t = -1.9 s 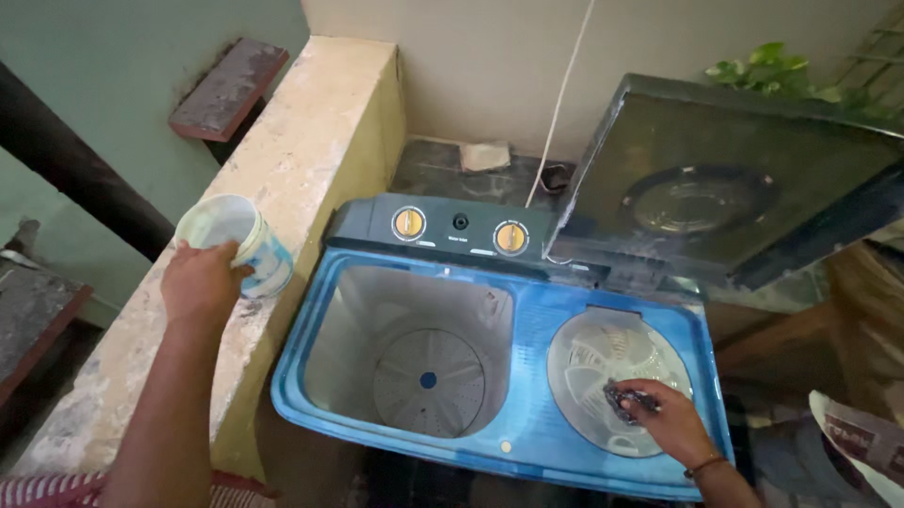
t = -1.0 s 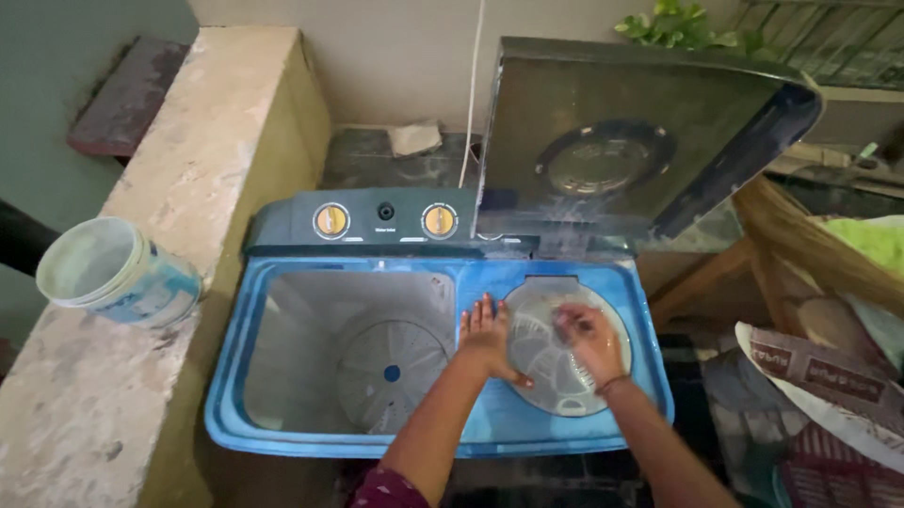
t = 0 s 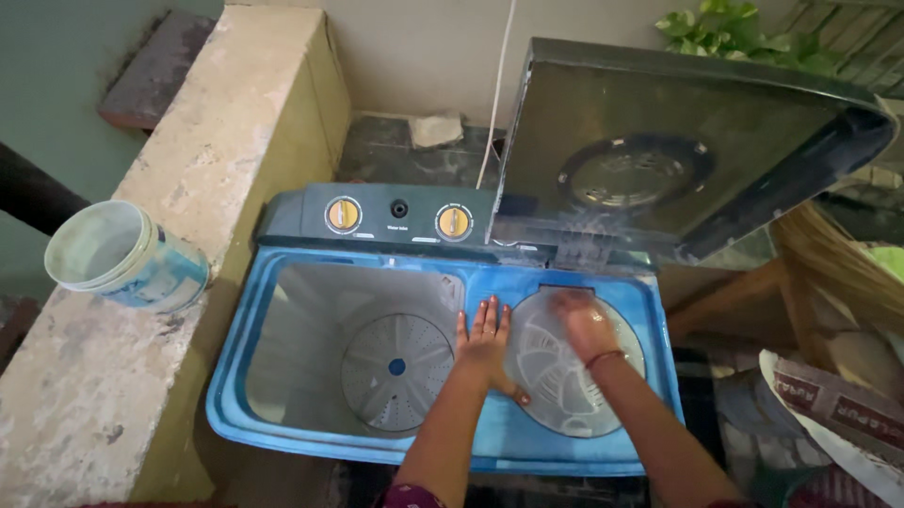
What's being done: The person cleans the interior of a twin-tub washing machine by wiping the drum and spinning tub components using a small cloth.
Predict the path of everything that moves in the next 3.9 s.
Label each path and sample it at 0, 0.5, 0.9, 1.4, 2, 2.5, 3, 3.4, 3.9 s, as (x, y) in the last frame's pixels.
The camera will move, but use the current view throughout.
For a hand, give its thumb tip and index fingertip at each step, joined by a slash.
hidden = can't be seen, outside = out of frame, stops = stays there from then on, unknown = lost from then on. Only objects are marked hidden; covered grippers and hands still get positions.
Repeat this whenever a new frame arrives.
dark steel wool scrubber: (562, 303) (564, 293) (537, 329) (574, 351) (570, 339) (543, 333) (529, 337) (536, 316) (540, 374)
right hand: (560, 322)/(544, 310) (561, 309)/(550, 296) (548, 348)/(534, 337) (583, 360)/(572, 346) (584, 353)/(565, 339) (558, 348)/(539, 338) (541, 349)/(526, 344) (543, 325)/(532, 319) (557, 393)/(540, 380)

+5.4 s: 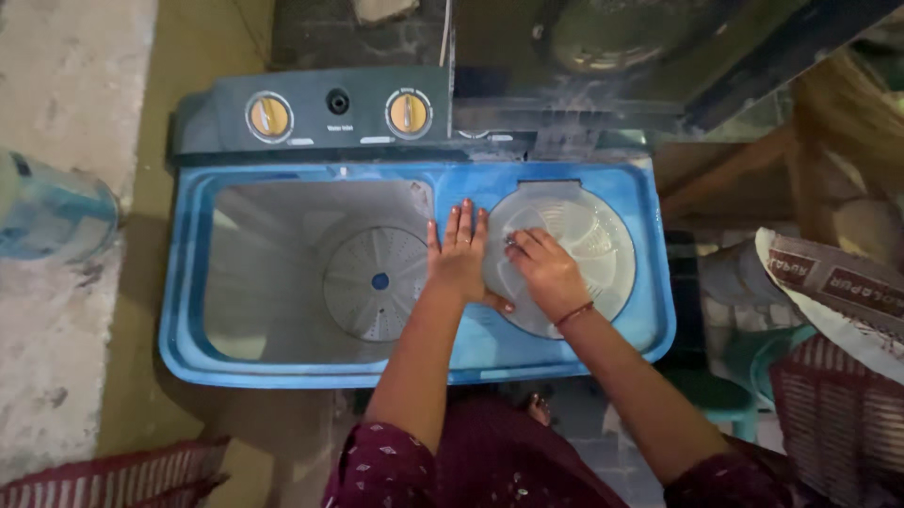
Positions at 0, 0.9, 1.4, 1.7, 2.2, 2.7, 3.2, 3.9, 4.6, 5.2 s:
dark steel wool scrubber: (511, 244) (578, 250) (583, 245) (587, 243) (587, 243) (587, 243) (585, 226) (582, 191) (509, 179) (568, 185)
left hand: (507, 318)/(478, 207) (521, 261)/(509, 196) (518, 239)/(529, 178) (536, 280)/(558, 253) outside/(590, 494) (506, 332)/(528, 253) (526, 307)/(508, 212) (525, 303)/(483, 208) (522, 303)/(477, 208) (522, 303)/(474, 209)
right hand: (521, 263)/(509, 249) (573, 261)/(569, 250) (585, 253)/(578, 227) (609, 245)/(603, 221) (618, 273)/(617, 246) (655, 270)/(658, 237) (580, 240)/(588, 199) (567, 201)/(562, 194) (515, 199)/(510, 187) (559, 189)/(559, 195)

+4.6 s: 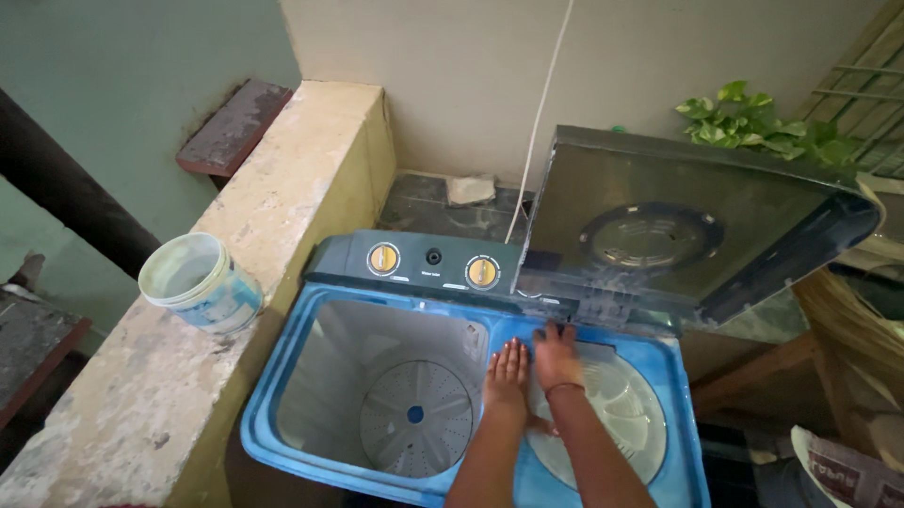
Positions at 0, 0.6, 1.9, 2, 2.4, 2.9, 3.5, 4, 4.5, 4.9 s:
dark steel wool scrubber: (549, 327) (601, 341) (652, 348) (623, 350) (586, 407) (598, 414) (579, 382) (569, 399) (547, 388) (553, 389)
right hand: (553, 345)/(550, 334) (593, 343)/(593, 349) (642, 355)/(642, 349) (618, 356)/(620, 355) (597, 426)/(581, 407) (607, 432)/(593, 416) (579, 394)/(569, 383) (577, 408)/(567, 401) (555, 401)/(542, 393) (567, 400)/(553, 394)

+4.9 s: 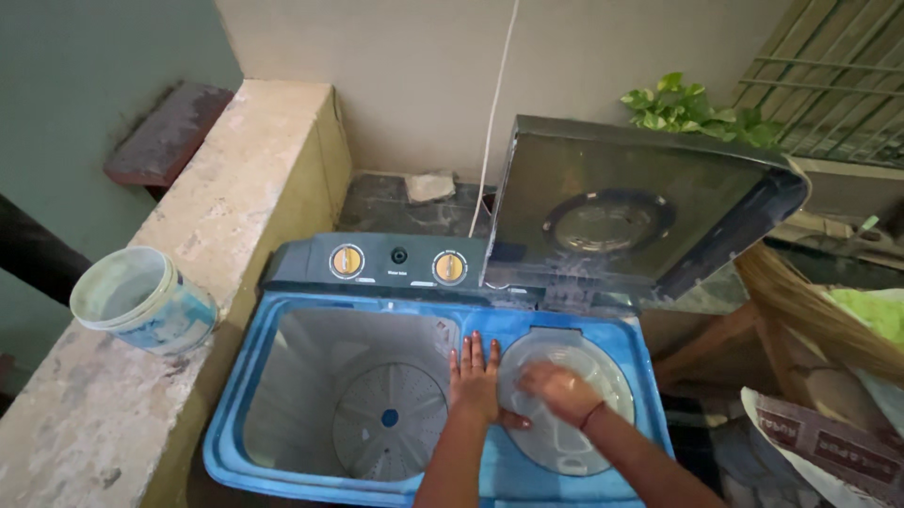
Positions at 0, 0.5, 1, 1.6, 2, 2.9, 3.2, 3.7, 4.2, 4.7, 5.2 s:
dark steel wool scrubber: (525, 377) (518, 384) (524, 349) (514, 354) (604, 358) (580, 421) (546, 419) (568, 395) (560, 448) (562, 453) (568, 436)
left hand: (527, 430)/(491, 337) (526, 430)/(491, 337) (528, 431)/(491, 337) (527, 431)/(491, 338) (528, 432)/(490, 339) (528, 426)/(492, 336) (526, 429)/(492, 337) (524, 428)/(492, 334) (525, 410)/(493, 339) (521, 379)/(493, 336) (512, 376)/(506, 367)
right hand: (539, 386)/(526, 381) (532, 394)/(521, 388) (536, 358)/(524, 345) (520, 369)/(511, 359) (616, 365)/(603, 353) (584, 432)/(574, 418) (558, 434)/(546, 414) (568, 406)/(561, 394) (572, 472)/(551, 454) (571, 478)/(555, 463) (572, 452)/(560, 439)

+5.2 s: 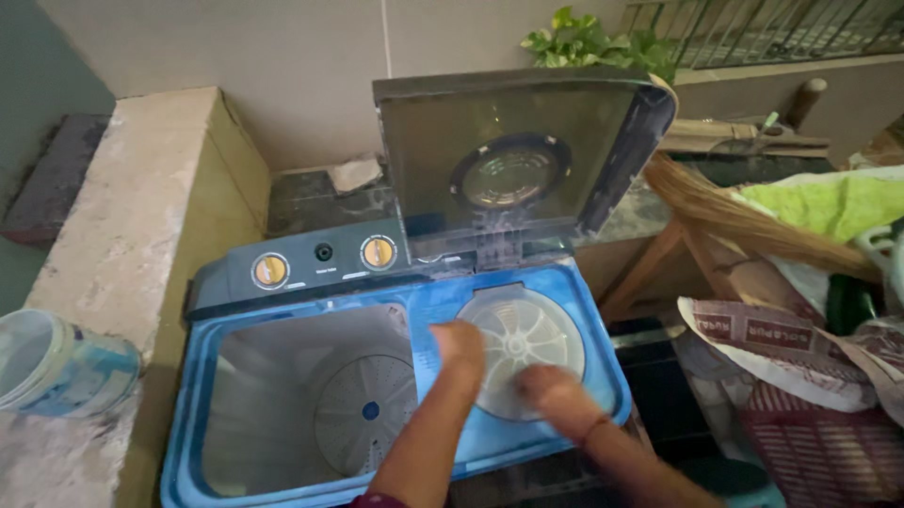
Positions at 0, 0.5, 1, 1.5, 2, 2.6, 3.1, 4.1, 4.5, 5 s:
dark steel wool scrubber: (525, 385) (592, 330) (617, 321) (568, 304) hidden hidden hidden hidden hidden hidden
round translucent spin tub lid: (518, 351) (515, 349) (519, 292) (519, 243) (523, 243) (528, 241) (538, 240) (560, 243) (519, 244) (510, 242)
left hand: (467, 342)/(461, 334) (538, 417)/(536, 405) (539, 291)/(544, 294) (493, 224)/(494, 225) (491, 219)/(499, 216) (484, 227)/(501, 215) (484, 236)/(500, 218) (493, 235)/(504, 218) (481, 227)/(499, 220) (477, 229)/(496, 222)
right hand: (532, 399)/(519, 390) (607, 337)/(587, 321) (625, 325)/(617, 312) (573, 312)/(564, 295) (460, 297)/(451, 288) (456, 285)/(449, 277) (481, 257)/(475, 245) (469, 270)/(458, 260) (496, 313)/(490, 304) (478, 310)/(468, 301)

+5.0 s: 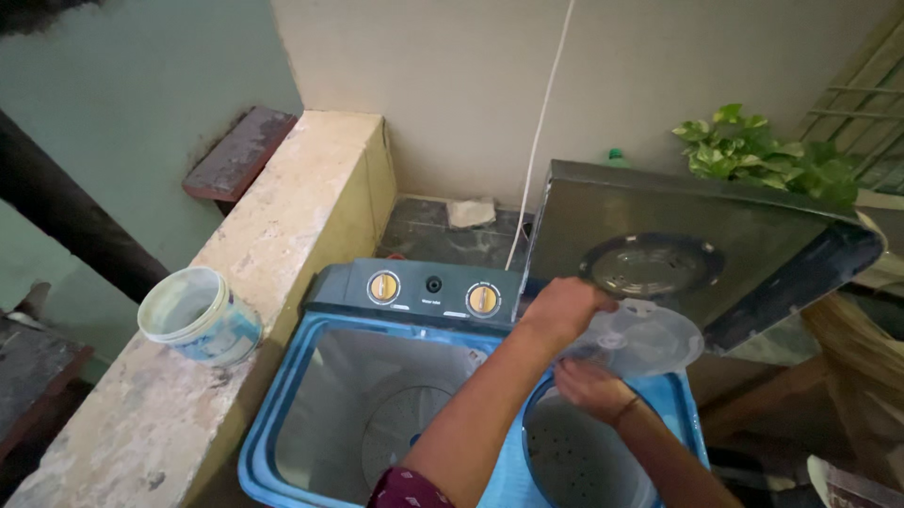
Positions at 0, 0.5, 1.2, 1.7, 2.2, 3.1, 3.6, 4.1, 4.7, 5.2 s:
dark steel wool scrubber: hidden (615, 332) (599, 326) (685, 342) (680, 353) (623, 330) (587, 335) (589, 341) (749, 441) (615, 366)
round translucent spin tub lid: (636, 339) (631, 339) (635, 338) (630, 340) (632, 340) (634, 338) (642, 339) (640, 341) (616, 446) (602, 456)
left hand: (594, 309)/(615, 308) (593, 310)/(613, 303) (595, 312)/(611, 305) (590, 308)/(616, 305) (591, 311)/(618, 306) (589, 309)/(615, 301) (596, 318)/(617, 305) (591, 324)/(617, 306) (596, 479)/(604, 454) (575, 436)/(545, 374)
right hand: (565, 387)/(557, 374) (615, 347)/(604, 332) (591, 336)/(591, 325) (683, 349)/(687, 330) (670, 351)/(693, 340) (616, 335)/(640, 323) (588, 352)/(585, 337) (588, 360)/(578, 342) (747, 451)/(752, 425) (617, 384)/(606, 370)

